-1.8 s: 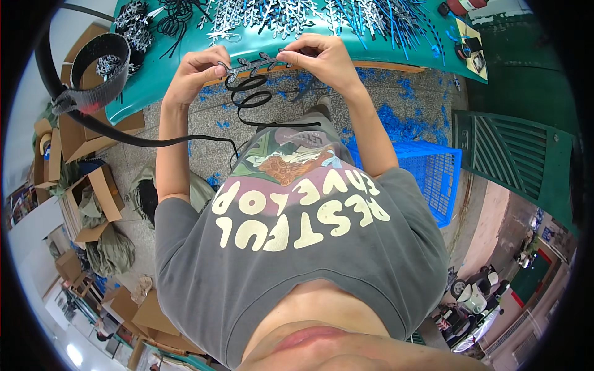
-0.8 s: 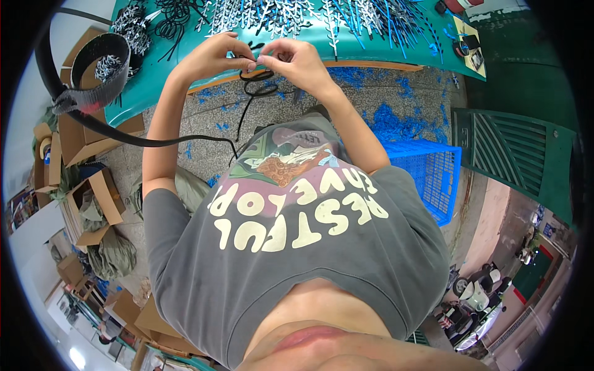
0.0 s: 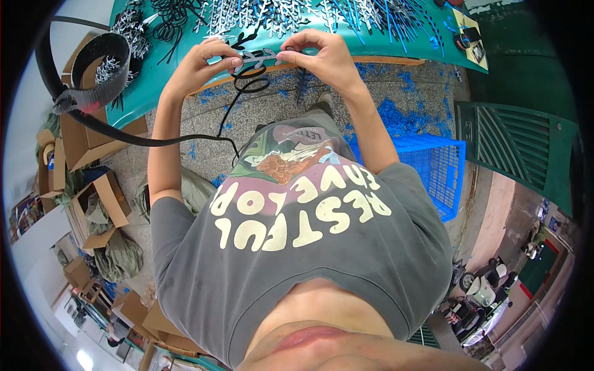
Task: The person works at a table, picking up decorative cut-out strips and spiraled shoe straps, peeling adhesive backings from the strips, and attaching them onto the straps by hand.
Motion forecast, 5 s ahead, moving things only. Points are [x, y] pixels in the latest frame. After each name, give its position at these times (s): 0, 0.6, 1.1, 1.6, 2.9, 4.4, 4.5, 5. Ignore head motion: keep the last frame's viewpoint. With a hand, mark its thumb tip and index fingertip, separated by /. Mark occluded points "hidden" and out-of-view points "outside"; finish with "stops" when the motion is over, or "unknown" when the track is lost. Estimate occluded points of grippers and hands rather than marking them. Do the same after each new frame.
black spiral shoe strap: [250, 82] [251, 89] [256, 89] [253, 83] [264, 91] stops
left hand: [238, 64]/[236, 64] [238, 67]/[235, 70] [246, 69]/[249, 66] [236, 69]/[237, 67] [234, 77]/[238, 71] [245, 88]/[246, 84] [242, 84]/[245, 82] [252, 84]/[251, 75]
right hand: [280, 59]/[285, 51] [272, 63]/[268, 57] [263, 69]/[262, 59] [286, 54]/[285, 59] [280, 65]/[279, 60] [278, 71]/[278, 49] [280, 73]/[278, 51] [260, 82]/[265, 57]

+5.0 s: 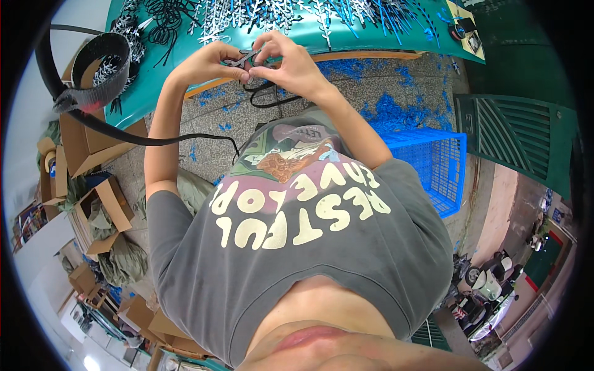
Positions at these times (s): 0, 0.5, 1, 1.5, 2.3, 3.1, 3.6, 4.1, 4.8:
black spiral shoe strap: [262, 89] [248, 79] [248, 83] [256, 89] [242, 79] [243, 84] [243, 86] [248, 79] [236, 77]
left hand: [245, 82]/[244, 73] [234, 71]/[232, 66] [225, 80]/[223, 74] [223, 82]/[229, 72] [233, 77]/[229, 78] [229, 82]/[223, 87] [227, 86]/[228, 85] [236, 85]/[242, 74] [235, 79]/[230, 84]
right hand: [252, 79]/[257, 54] [283, 57]/[283, 59] [275, 59]/[276, 56] [265, 73]/[260, 67] [283, 52]/[285, 54] [275, 50]/[280, 48] [262, 57]/[262, 52] [252, 70]/[251, 62] [281, 56]/[285, 51]

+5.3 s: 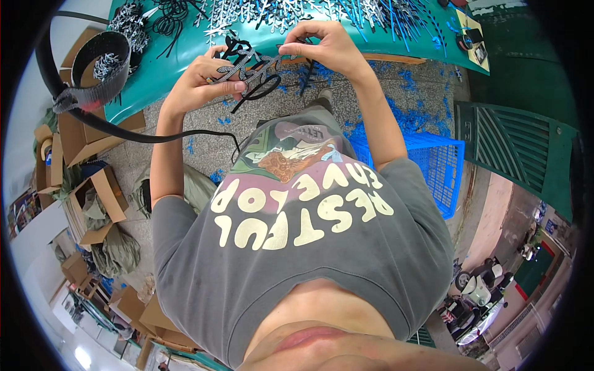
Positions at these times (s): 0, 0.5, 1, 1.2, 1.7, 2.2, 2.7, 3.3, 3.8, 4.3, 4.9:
black spiral shoe strap: [249, 80] [253, 82] [256, 75] [254, 73] [249, 75] [250, 77] [251, 79] [250, 75] [244, 71] [236, 69] [235, 71]
silver leaf cut-out strip: [246, 69] [245, 69] [246, 61] [249, 60] [248, 64] [247, 67] [243, 70] [242, 66] [241, 63] [236, 62] [233, 64]
left hand: [243, 86]/[232, 94] [240, 94]/[238, 95] [247, 83]/[251, 70] [247, 84]/[250, 71] [244, 85]/[247, 74] [240, 91]/[237, 80] [238, 98]/[241, 78] [242, 81]/[252, 68] [240, 86]/[243, 74] [234, 85]/[235, 70] [235, 91]/[237, 75]
right hand: [284, 51]/[286, 47] [270, 67]/[265, 57] [262, 70]/[265, 66] [275, 45]/[270, 39] [295, 70]/[299, 67] [294, 62]/[299, 56] [277, 68]/[276, 57] [265, 79]/[266, 71] [276, 50]/[269, 56] [282, 62]/[285, 59] [277, 56]/[279, 52]

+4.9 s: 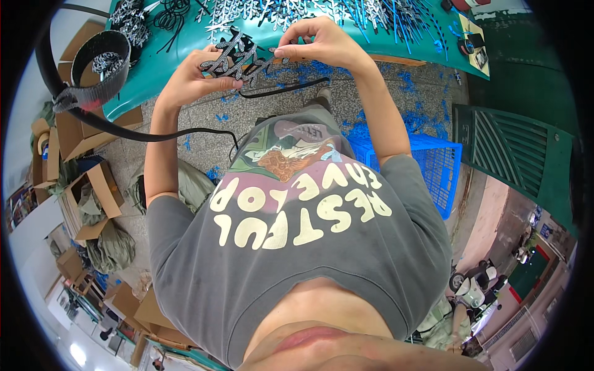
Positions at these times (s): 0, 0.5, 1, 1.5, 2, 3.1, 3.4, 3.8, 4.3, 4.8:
black spiral shoe strap: [238, 69] [244, 70] [246, 55] [240, 51] [242, 57] [254, 48] [253, 49] [248, 51] [248, 55] [256, 44]
silver leaf cut-out strip: [237, 61] [241, 63] [245, 53] [254, 48] [253, 53] [259, 43] [257, 46] [257, 49] [257, 53] [259, 41]
left hand: [237, 89]/[240, 72] [236, 94]/[242, 78] [258, 81]/[257, 69] [256, 69]/[251, 62] [261, 80]/[250, 71] [266, 60]/[266, 54] [269, 68]/[268, 61] [264, 71]/[263, 61] [267, 83]/[265, 72] [275, 60]/[274, 51]
right hand: [281, 54]/[283, 51] [278, 63]/[269, 60] [268, 50]/[270, 38] [296, 24]/[295, 26] [291, 21]/[290, 21] [275, 36]/[279, 27] [293, 24]/[282, 26] [300, 20]/[301, 15] [285, 29]/[285, 23] [276, 33]/[278, 28]

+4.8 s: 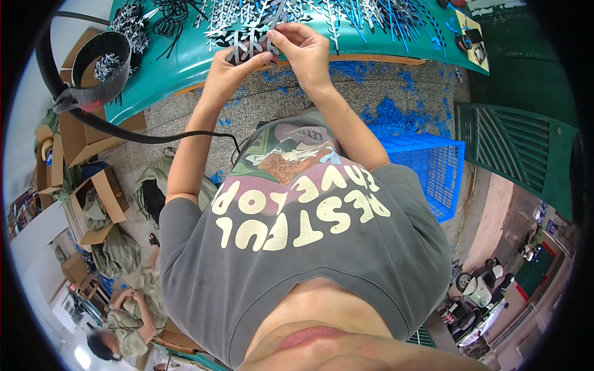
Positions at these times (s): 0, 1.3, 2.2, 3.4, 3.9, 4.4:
black spiral shoe strap: [251, 47] [243, 54] [245, 48] [272, 44] [290, 29] outside
silver leaf cut-out strip: [253, 45] [252, 52] [249, 46] [280, 42] [293, 28] outside
left hand: [270, 63]/[269, 54] [266, 76]/[263, 65] [270, 60]/[266, 52] [298, 63]/[298, 54] [310, 44]/[306, 34] outside
right hand: [270, 36]/[272, 31] [286, 20]/[290, 20] [267, 42]/[270, 36] [312, 9]/[309, 3] [314, 1]/outside [273, 2]/outside

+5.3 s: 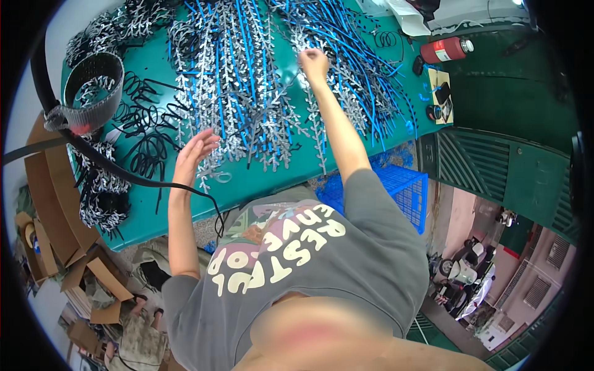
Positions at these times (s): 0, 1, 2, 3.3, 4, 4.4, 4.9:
silver leaf strip with blue backing: [292, 82] [486, 85] [278, 138] [300, 125] [321, 125] [305, 139] [309, 144]
left hand: [200, 139]/[211, 131] [285, 48]/[256, 38] [251, 177]/[253, 162] [184, 181]/[189, 183] [222, 182]/[223, 201] [224, 192]/[229, 188] [230, 186]/[232, 183]
right hand: [300, 53]/[304, 53] [508, 103]/[499, 95] [277, 135]/[268, 113] [409, 76]/[409, 77] [236, 188]/[231, 176] [234, 187]/[233, 181] [238, 188]/[239, 186]

